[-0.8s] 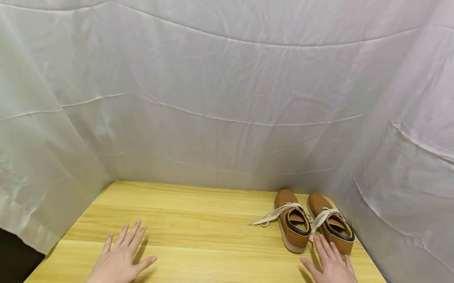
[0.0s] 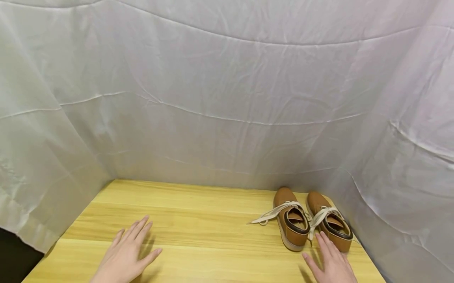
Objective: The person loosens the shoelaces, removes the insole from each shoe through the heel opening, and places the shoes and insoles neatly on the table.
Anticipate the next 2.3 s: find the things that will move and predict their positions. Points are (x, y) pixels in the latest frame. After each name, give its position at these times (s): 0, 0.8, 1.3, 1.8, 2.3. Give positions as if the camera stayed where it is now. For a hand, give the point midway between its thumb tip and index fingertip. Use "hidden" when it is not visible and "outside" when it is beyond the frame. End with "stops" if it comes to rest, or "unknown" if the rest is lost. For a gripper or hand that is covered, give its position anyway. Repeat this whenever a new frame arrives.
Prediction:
left hand: (159, 234) (198, 208) (237, 203) (274, 206) (291, 214)
right hand: (310, 241) (316, 223) (314, 218) (309, 218) (307, 220)

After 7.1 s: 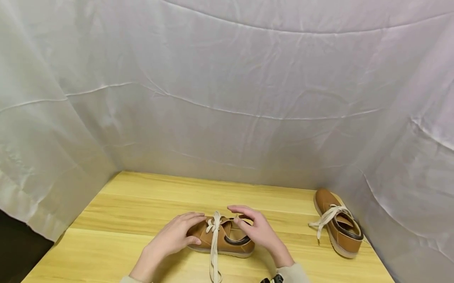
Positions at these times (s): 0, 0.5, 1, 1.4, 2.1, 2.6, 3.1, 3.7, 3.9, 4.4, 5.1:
cream shoelace: (215, 233) (215, 233) (216, 232) (216, 231) (217, 230) (218, 230) (220, 229) stops
right hand: (232, 214) (223, 217) (222, 219) (222, 220) (224, 220) (225, 219) (226, 217) (226, 215) (227, 214) (230, 211) (233, 208)

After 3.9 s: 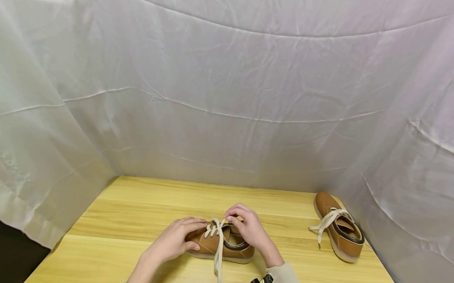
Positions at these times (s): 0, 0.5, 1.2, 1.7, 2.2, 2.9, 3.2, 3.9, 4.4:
right hand: (226, 218) (229, 215) (232, 212) (233, 210) (235, 209) (238, 206) (239, 206) (244, 203) (246, 202)

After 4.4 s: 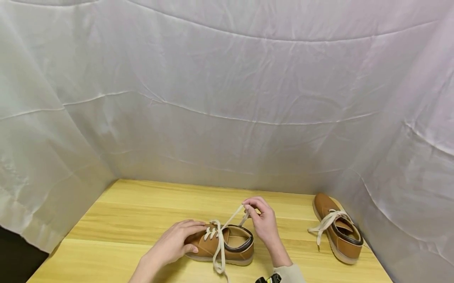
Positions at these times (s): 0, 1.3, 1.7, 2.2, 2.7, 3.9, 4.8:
right hand: (245, 204) (248, 203) (250, 203) (254, 201) (258, 199) (264, 198) (272, 197)

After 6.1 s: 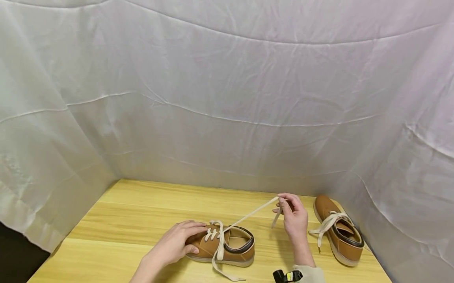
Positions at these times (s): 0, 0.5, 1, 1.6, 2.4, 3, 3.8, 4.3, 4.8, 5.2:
cream shoelace: (223, 231) (225, 231) (225, 230) (226, 230) (228, 229) (229, 229) (231, 228) (232, 229) stops
right hand: (280, 197) (287, 196) (291, 196) (294, 196) (301, 196) (308, 196) (314, 197) (317, 197) (320, 197) (324, 198)

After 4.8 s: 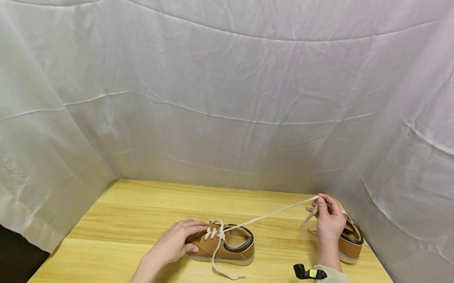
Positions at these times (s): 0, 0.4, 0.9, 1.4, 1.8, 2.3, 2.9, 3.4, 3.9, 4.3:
cream shoelace: (233, 227) (235, 226) (236, 227) (237, 226) (239, 227) (240, 227) (241, 226) (242, 226) stops
right hand: (319, 195) (323, 196) (326, 196) (329, 197) (331, 197) (333, 198) (335, 198) (336, 199) (344, 201) (339, 199)

